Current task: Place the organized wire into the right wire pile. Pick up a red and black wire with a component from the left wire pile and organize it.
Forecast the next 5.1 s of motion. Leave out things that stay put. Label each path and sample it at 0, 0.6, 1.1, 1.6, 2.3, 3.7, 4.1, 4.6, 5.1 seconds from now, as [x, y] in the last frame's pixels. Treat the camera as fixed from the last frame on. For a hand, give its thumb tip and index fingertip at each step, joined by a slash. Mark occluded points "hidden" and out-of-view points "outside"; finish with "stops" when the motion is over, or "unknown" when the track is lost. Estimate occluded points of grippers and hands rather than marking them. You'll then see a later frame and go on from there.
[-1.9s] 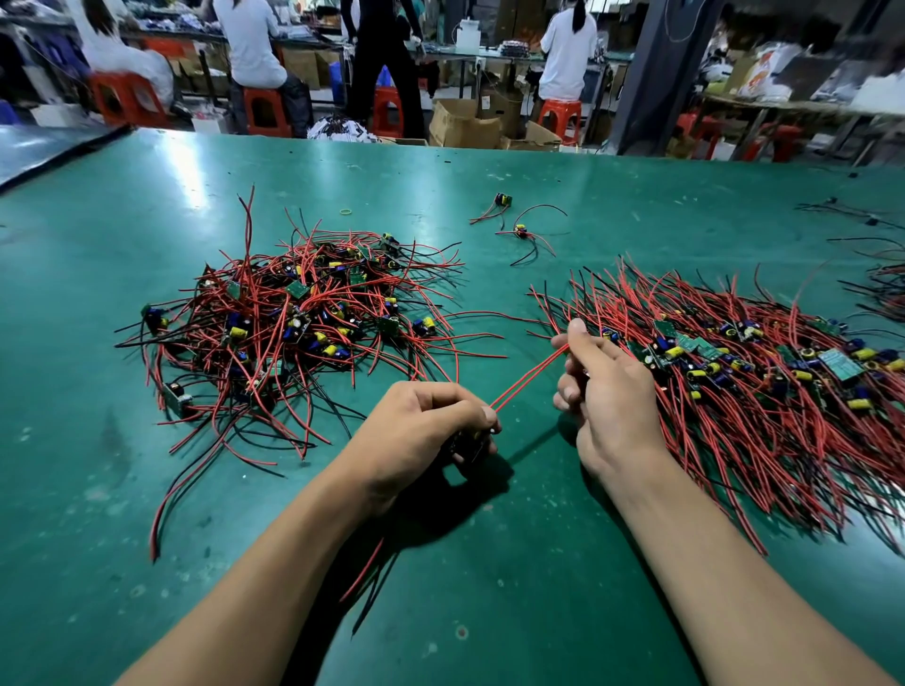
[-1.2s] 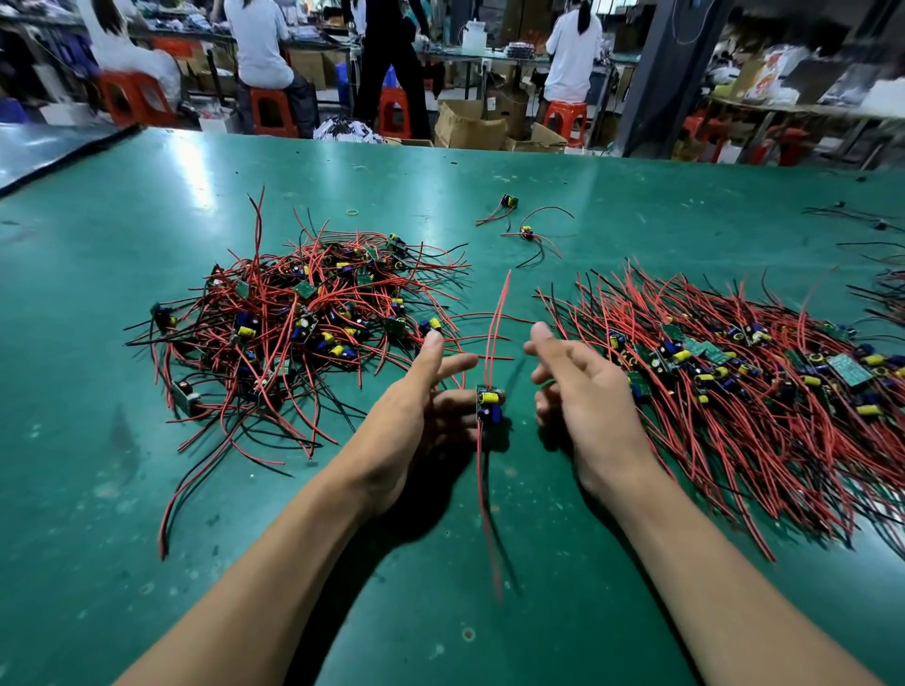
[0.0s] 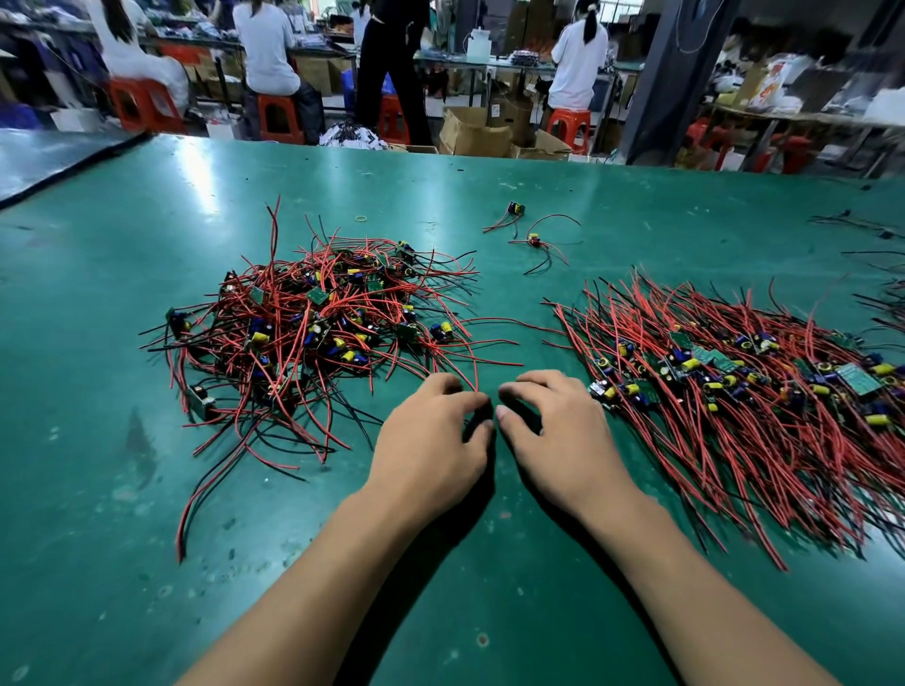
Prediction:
red and black wire with small circuit board: [441, 331] [441, 331] [441, 331] [441, 331] [430, 352] [457, 356] [476, 366] [506, 392] [544, 345]
left hand: [489, 413]/[490, 394] [475, 426]/[493, 408] [450, 406]/[454, 381] [449, 397]/[443, 375] [429, 409]/[432, 393] [448, 407]/[457, 383] [471, 388]/[481, 365] [497, 384]/[506, 375] [460, 353]/[479, 393]
right hand: [498, 410]/[499, 393] [488, 415]/[470, 383] [495, 417]/[498, 406] [505, 402]/[508, 389] [482, 417]/[487, 401] [505, 391]/[495, 375] [488, 403]/[483, 387] [482, 408]/[485, 371] [546, 347]/[536, 332]

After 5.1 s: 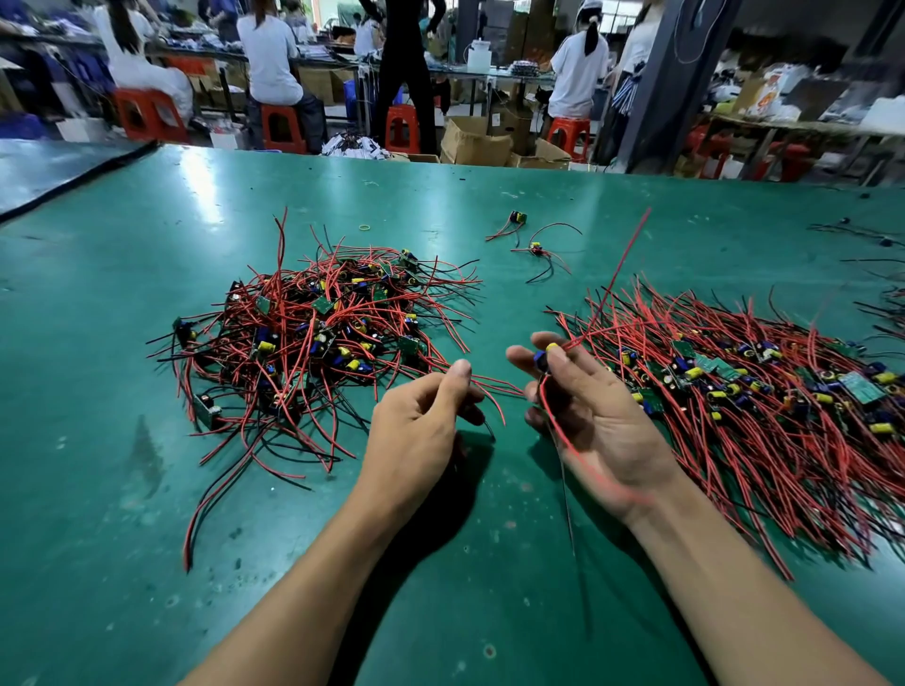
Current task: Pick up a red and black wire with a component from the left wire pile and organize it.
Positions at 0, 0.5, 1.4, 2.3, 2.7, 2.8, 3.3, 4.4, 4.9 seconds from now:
red and black wire with small circuit board: [546, 355] [506, 408] [496, 443] [484, 449] [475, 446] [478, 448] [477, 453] [473, 451] [470, 442]
left hand: [462, 363]/[481, 403] [497, 397]/[501, 395] [508, 417]/[514, 434] [508, 425]/[510, 440] [501, 423]/[506, 436] [502, 425]/[513, 435] [501, 431]/[514, 436] [496, 429]/[511, 437] [493, 423]/[507, 430]
right hand: [548, 357]/[537, 341] [499, 383]/[477, 376] [495, 391]/[492, 399] [557, 355]/[559, 370] [575, 345]/[561, 361] [577, 345]/[568, 357] [575, 346]/[571, 375] [552, 366]/[550, 372] [586, 350]/[569, 363]

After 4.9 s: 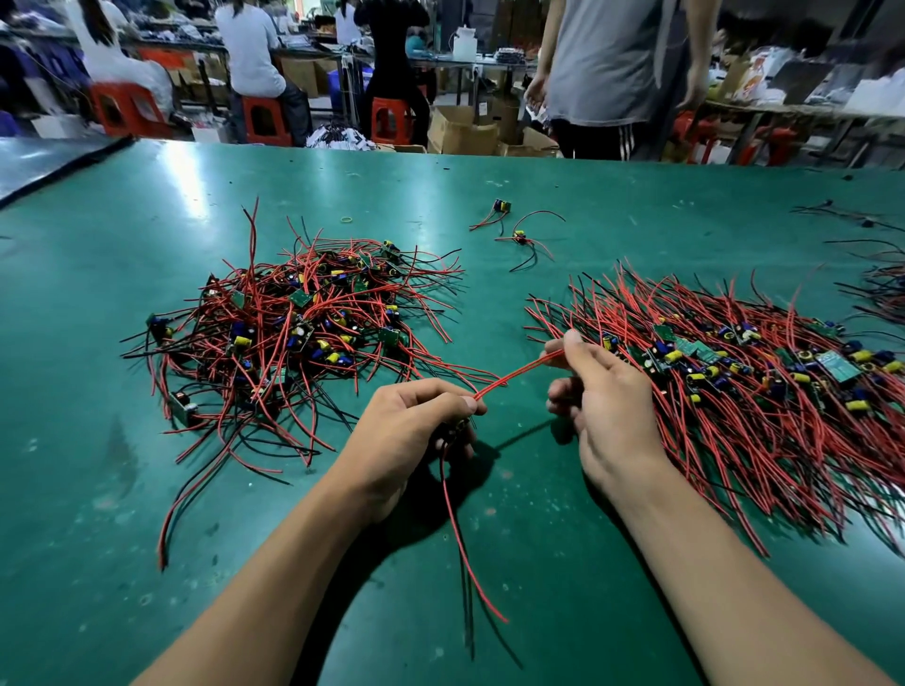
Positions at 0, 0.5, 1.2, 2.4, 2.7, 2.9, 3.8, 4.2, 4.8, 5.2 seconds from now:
red and black wire with small circuit board: [451, 430] [453, 417] [450, 388] [486, 447] [471, 423] [462, 403] [459, 419] [447, 418] [451, 420] [461, 429]
left hand: [473, 410]/[486, 416] [467, 381]/[474, 390] [431, 346]/[462, 370] [498, 400]/[509, 436] [474, 382]/[506, 409] [452, 355]/[482, 404] [460, 390]/[477, 404] [453, 382]/[466, 395] [454, 385]/[468, 398] [470, 399]/[482, 417]
right hand: [567, 335]/[550, 348] [526, 337]/[498, 363] [467, 387]/[467, 376] [459, 392]/[447, 393] [488, 369]/[488, 369] [491, 370]/[492, 366] [507, 357]/[507, 358] [542, 338]/[523, 341] [473, 375]/[463, 383] [490, 376]/[489, 371]

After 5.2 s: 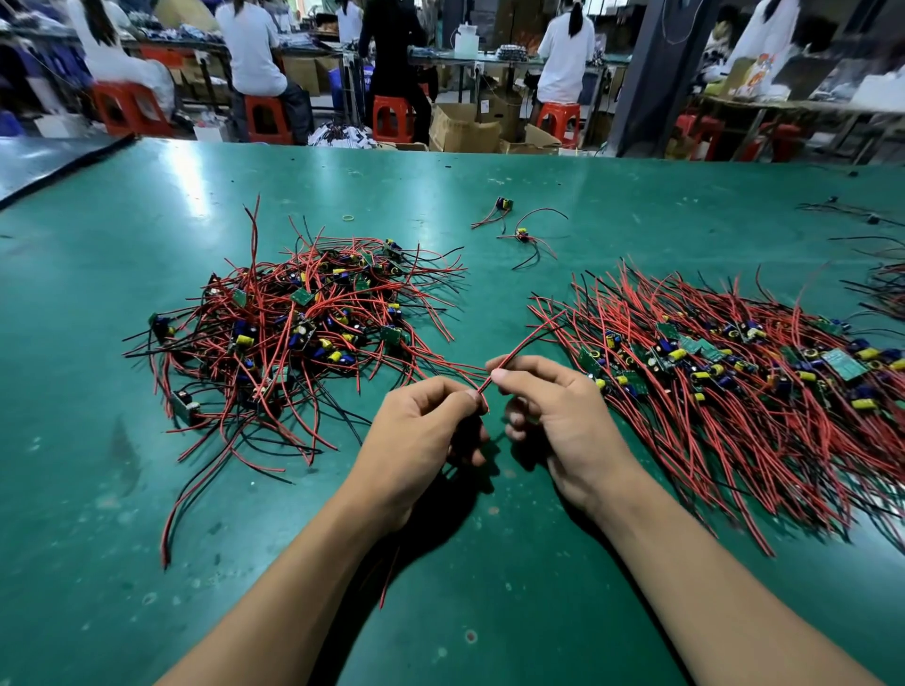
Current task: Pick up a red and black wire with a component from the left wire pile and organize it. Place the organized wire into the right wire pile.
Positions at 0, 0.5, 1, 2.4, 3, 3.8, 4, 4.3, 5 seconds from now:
red and black wire with small circuit board: [465, 429] [461, 432] [462, 406] hidden hidden hidden hidden hidden hidden
red and black wire with small circuit board: hidden hidden hidden hidden [381, 352] [515, 354] [472, 386] [469, 404] [491, 435]
left hand: [474, 399]/[486, 417] [475, 398]/[486, 417] [407, 336]/[479, 380] [463, 397]/[471, 378] [453, 388]/[460, 381] [476, 378]/[476, 390] [468, 363]/[486, 381] [469, 374]/[486, 388] [502, 407]/[505, 413]
right hand: [494, 375]/[493, 371] [561, 349]/[557, 342] [534, 341]/[530, 346] [480, 412]/[474, 376] [493, 418]/[469, 401] [515, 357]/[488, 362] [477, 382]/[454, 397] [474, 375]/[494, 404] [501, 360]/[485, 374]

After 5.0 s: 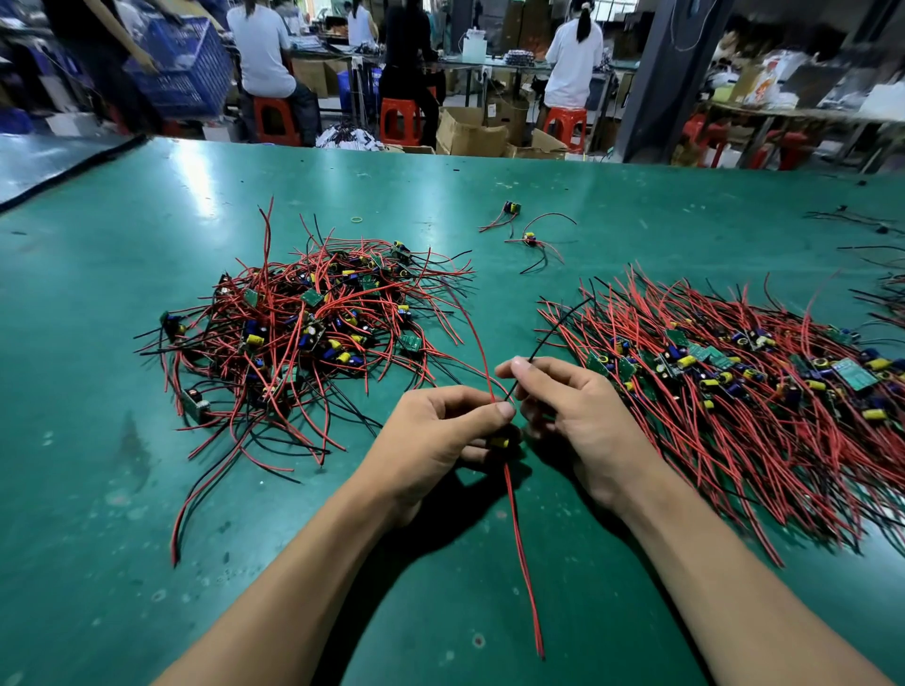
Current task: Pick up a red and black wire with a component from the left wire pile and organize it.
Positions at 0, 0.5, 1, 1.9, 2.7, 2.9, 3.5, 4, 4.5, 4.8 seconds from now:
red and black wire with small circuit board: [499, 438] [499, 443] [499, 434] [495, 437] [491, 445] [490, 445] [487, 441] [487, 432] [484, 443] [483, 446]
left hand: [510, 411]/[513, 416] [515, 415]/[504, 420] [499, 406]/[507, 412] [498, 412]/[503, 416] [500, 424]/[507, 437] [502, 425]/[510, 436] [499, 420]/[509, 431] [490, 410]/[501, 422] [499, 421]/[505, 435] [501, 425]/[510, 439]
right hand: [511, 364]/[494, 378] [501, 364]/[509, 389] [507, 362]/[516, 385] [490, 391]/[480, 390] [519, 363]/[535, 379] [548, 346]/[544, 363] [588, 327]/[587, 356] [507, 368]/[496, 390] [558, 343]/[549, 360] [578, 343]/[575, 364]

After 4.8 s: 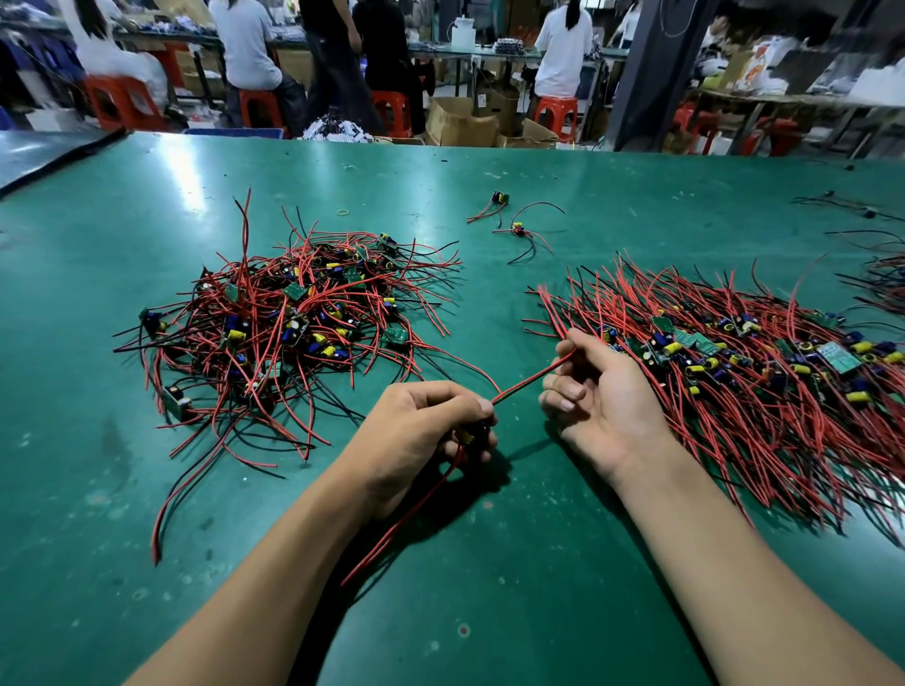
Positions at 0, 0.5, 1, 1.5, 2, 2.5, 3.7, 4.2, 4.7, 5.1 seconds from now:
red and black wire with small circuit board: [471, 434] [473, 398] [459, 353] [492, 346] [499, 413] [493, 418] [485, 421] [488, 413] [606, 341] hidden
left hand: [489, 412]/[497, 426] [466, 368]/[485, 378] [451, 351]/[460, 343] [473, 383]/[477, 356] [495, 396]/[483, 390] [491, 407]/[496, 401] [486, 390]/[499, 400] [425, 332]/[477, 362] [446, 346]/[479, 369] [440, 378]/[445, 364]
right hand: [565, 330]/[562, 350] [493, 361]/[487, 378] [445, 398]/[456, 397] [505, 345]/[498, 369] [472, 380]/[483, 391] [473, 376]/[482, 376] [582, 295]/[553, 322] [467, 383]/[481, 365] [590, 334]/[599, 316] [478, 397]/[484, 395]

